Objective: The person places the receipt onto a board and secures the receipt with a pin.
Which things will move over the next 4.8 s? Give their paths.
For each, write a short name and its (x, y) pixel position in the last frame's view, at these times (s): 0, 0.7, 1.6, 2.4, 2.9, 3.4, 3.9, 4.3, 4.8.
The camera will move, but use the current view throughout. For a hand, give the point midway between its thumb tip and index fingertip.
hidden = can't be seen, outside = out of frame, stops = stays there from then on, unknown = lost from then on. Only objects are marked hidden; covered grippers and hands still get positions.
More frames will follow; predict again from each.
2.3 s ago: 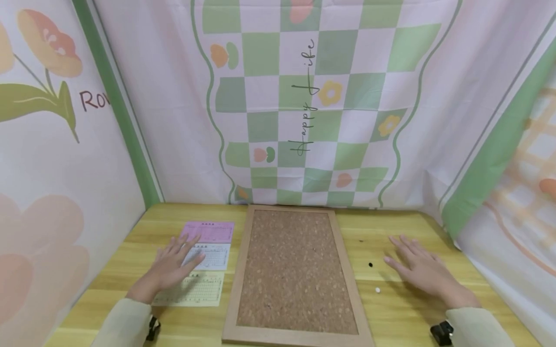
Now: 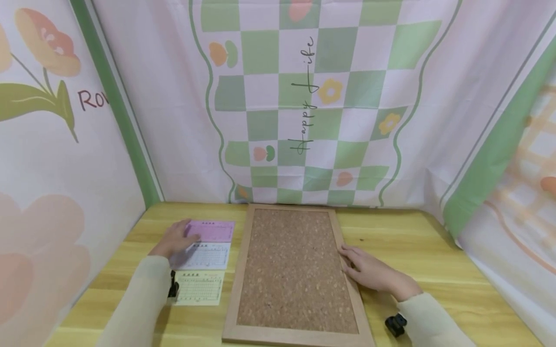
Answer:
left hand: (207, 226) (206, 226) (207, 227) (208, 229) (208, 229) (208, 227) (202, 222) (198, 220) (198, 216)

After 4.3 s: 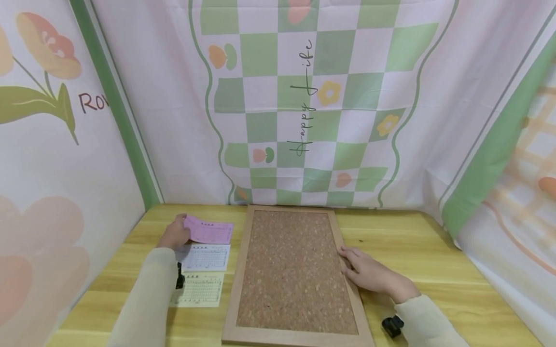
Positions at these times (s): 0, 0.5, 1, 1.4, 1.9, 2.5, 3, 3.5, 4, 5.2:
pink receipt: (208, 231) (208, 229) (210, 226) (209, 225) (209, 222) (210, 219) (216, 219) (228, 221) (241, 222) (269, 225)
left hand: (197, 222) (198, 218) (200, 215) (199, 213) (198, 210) (199, 207) (205, 208) (216, 209) (229, 209) (257, 213)

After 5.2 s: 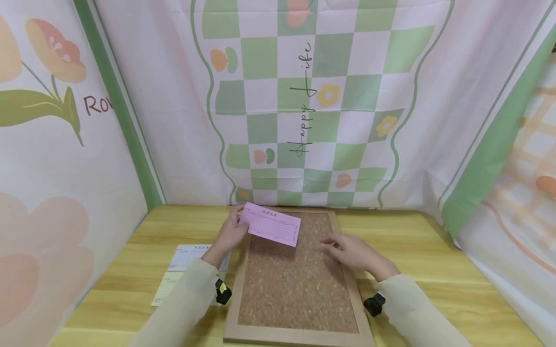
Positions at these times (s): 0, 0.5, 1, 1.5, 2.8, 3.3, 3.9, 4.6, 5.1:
pink receipt: (270, 225) (280, 227) (284, 227) (288, 225) (294, 227) (294, 232) (292, 233) stops
left hand: (258, 213) (267, 214) (272, 214) (274, 215) (279, 222) (280, 227) stops
right hand: (334, 243) (324, 236) (322, 236) (326, 232) (333, 232) (332, 236) stops

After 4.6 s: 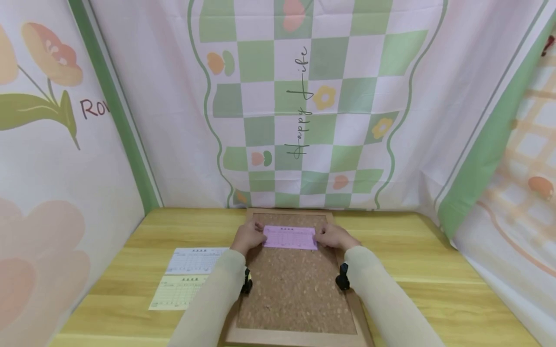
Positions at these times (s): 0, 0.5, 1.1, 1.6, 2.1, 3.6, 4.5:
right hand: (330, 239) (330, 240) (330, 240) (330, 240) (332, 239) (373, 244) (372, 243)

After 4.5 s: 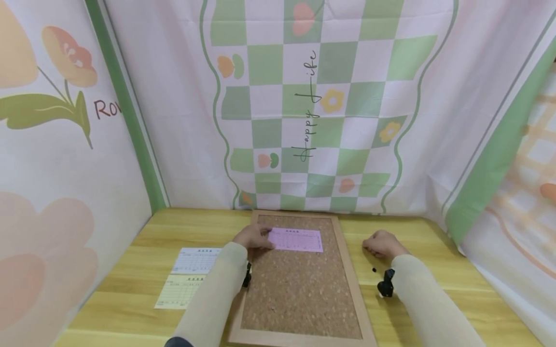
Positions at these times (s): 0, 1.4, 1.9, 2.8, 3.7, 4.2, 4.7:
small brass pin: (364, 246) (337, 232) (319, 230) (296, 231) stops
right hand: (378, 247) (349, 231) (331, 230) (308, 230) stops

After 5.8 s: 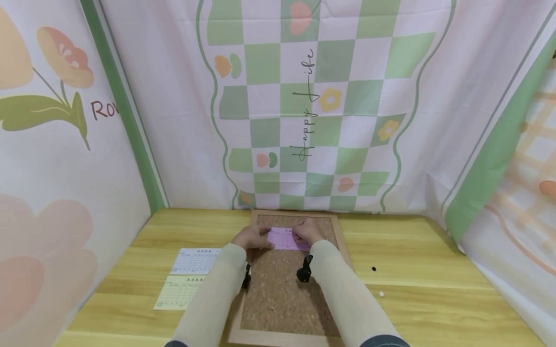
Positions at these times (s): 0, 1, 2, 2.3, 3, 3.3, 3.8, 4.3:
right hand: (306, 232) (308, 233) (309, 228) (317, 229) (336, 236) (343, 238) (349, 241) (349, 242)

